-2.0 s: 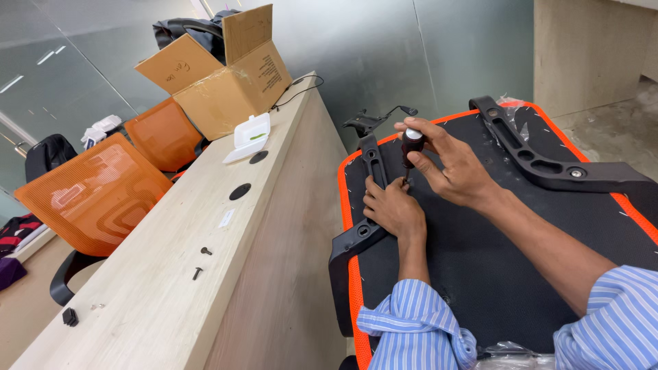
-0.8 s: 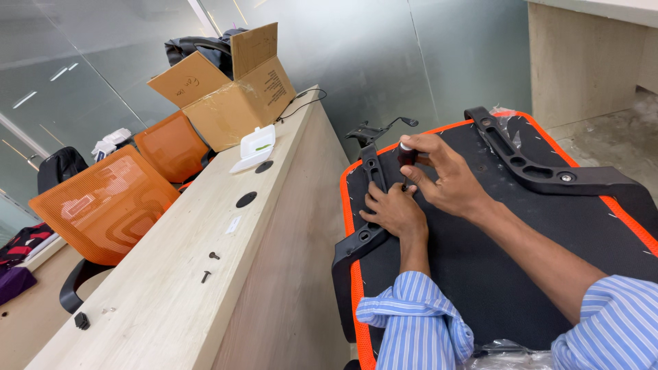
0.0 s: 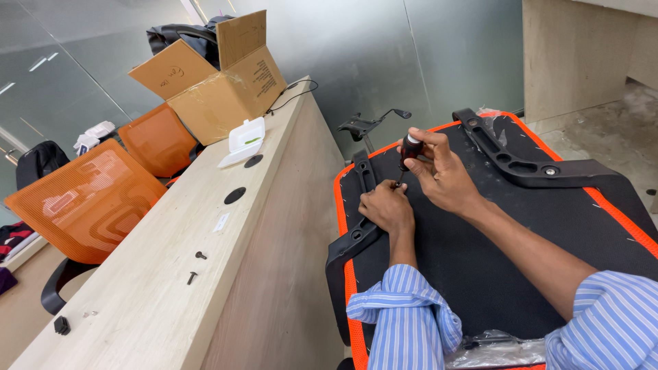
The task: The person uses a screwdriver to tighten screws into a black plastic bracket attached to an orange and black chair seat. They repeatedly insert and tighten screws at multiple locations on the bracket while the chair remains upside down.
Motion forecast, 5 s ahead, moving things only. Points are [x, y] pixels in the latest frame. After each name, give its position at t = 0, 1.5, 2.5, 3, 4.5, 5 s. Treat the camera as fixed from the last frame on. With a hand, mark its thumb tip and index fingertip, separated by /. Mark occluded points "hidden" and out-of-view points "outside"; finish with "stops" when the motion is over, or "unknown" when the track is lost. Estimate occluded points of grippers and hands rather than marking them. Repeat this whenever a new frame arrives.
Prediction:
right hand: [406, 164]/[411, 133] [398, 163]/[397, 137] [394, 160]/[399, 129] [397, 160]/[389, 132] [406, 159]/[406, 137] [405, 159]/[402, 138]

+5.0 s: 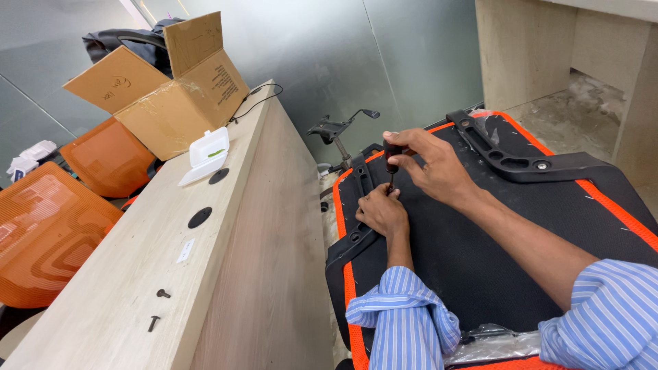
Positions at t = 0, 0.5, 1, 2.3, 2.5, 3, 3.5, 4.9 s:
screwdriver with dark red handle and silver cap: [393, 156] [393, 153] [391, 153] [394, 146] [399, 144] [414, 169] [404, 165] [402, 156]
left hand: [397, 190]/[390, 187] [393, 192]/[388, 186] [401, 184]/[393, 181] [398, 180]/[394, 177] [403, 178]/[401, 177] [413, 197]/[409, 196] [411, 199]/[408, 199] [422, 199]/[416, 197]
right hand: [392, 160]/[387, 137] [395, 153]/[387, 127] [390, 159]/[384, 131] [396, 154]/[394, 125] [401, 153]/[400, 125] [415, 176]/[417, 155] [405, 172]/[402, 147] [397, 165]/[400, 145]

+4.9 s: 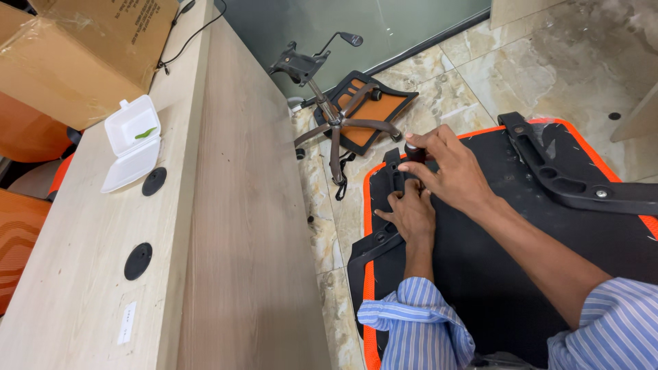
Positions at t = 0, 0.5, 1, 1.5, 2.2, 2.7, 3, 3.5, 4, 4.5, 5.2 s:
screwdriver with dark red handle and silver cap: [414, 156] [424, 144] [432, 146] [439, 142] [438, 145] [434, 143] [434, 150] [447, 149] [429, 153] [422, 157] [434, 147]
left hand: [429, 192]/[420, 186] [439, 191]/[430, 188] [444, 194]/[436, 184] [448, 187]/[440, 186] [447, 191]/[439, 181] [447, 192]/[441, 186] [443, 195]/[439, 185] [448, 190]/[442, 186] [447, 189]/[440, 193] [450, 187]/[441, 191] [452, 185]/[443, 184]
right hand: [406, 170]/[411, 139] [412, 153]/[416, 124] [419, 156]/[425, 126] [430, 140]/[435, 121] [426, 154]/[434, 118] [430, 155]/[427, 117] [425, 161]/[426, 126] [430, 157]/[444, 118] [422, 167]/[427, 130] [418, 169]/[416, 138] [436, 157]/[434, 122]

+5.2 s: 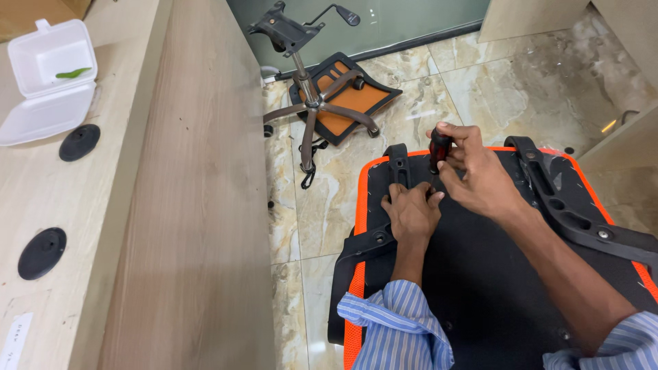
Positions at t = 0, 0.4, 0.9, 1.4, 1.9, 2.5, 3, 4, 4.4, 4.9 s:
screwdriver with dark red handle and silver cap: [438, 154] [445, 150] [430, 157] [438, 157] [447, 158] [445, 162] [446, 157] [450, 158] [441, 158] [454, 154]
right hand: [438, 166]/[443, 125] [435, 163]/[453, 122] [428, 169]/[427, 133] [434, 169]/[441, 134] [436, 170]/[447, 135] [428, 175]/[441, 135] [445, 169]/[441, 133] [429, 170]/[452, 127] [425, 170]/[440, 132] [438, 162]/[453, 119]

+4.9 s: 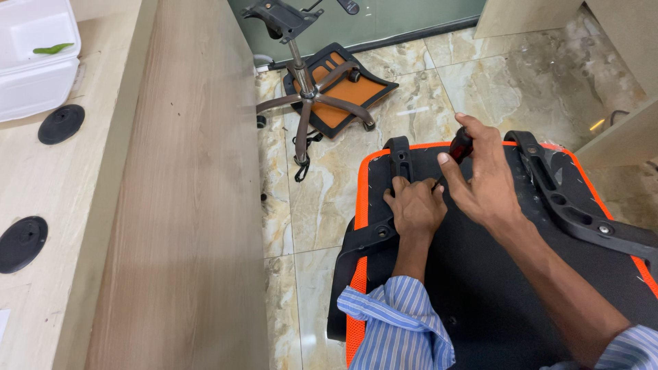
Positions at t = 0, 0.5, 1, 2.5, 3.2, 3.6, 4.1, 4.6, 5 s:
screwdriver with dark red handle and silver cap: [459, 149] [455, 152] [467, 154] [452, 156] [434, 158] [445, 151] [459, 149] [449, 159] [448, 157]
right hand: [441, 157]/[459, 113] [447, 163]/[450, 124] [440, 166]/[480, 126] [443, 167]/[453, 131] [432, 171]/[432, 138] [431, 161]/[449, 125] [444, 159]/[469, 123] [433, 171]/[457, 127] [432, 169]/[451, 127]

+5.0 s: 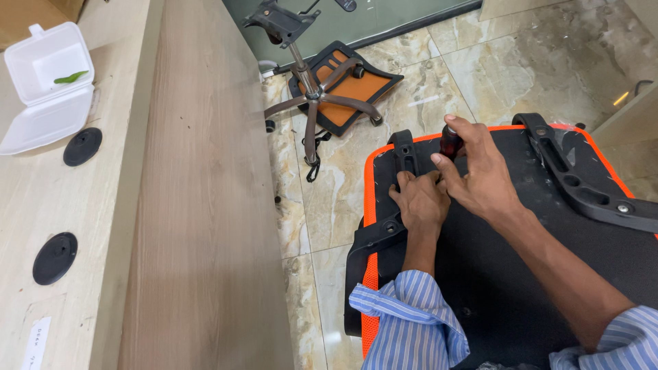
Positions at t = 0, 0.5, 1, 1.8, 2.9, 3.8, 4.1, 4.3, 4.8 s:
screwdriver with dark red handle and silver cap: [449, 146] [447, 145] [461, 139] [456, 142] [458, 152] [442, 156] [448, 156] [456, 157] [463, 153]
left hand: [448, 183]/[441, 187] [452, 182]/[443, 181] [451, 182]/[440, 181] [449, 182]/[440, 179] [446, 182]/[442, 177] [440, 181]/[431, 189] [435, 183]/[423, 188] [427, 186]/[427, 178] [422, 187]/[418, 184]
right hand: [435, 159]/[449, 115] [435, 156]/[441, 117] [446, 154]/[463, 105] [443, 159]/[455, 116] [438, 162]/[453, 137] [431, 175]/[431, 143] [430, 170]/[444, 154] [432, 172]/[442, 142] [439, 169]/[448, 139]

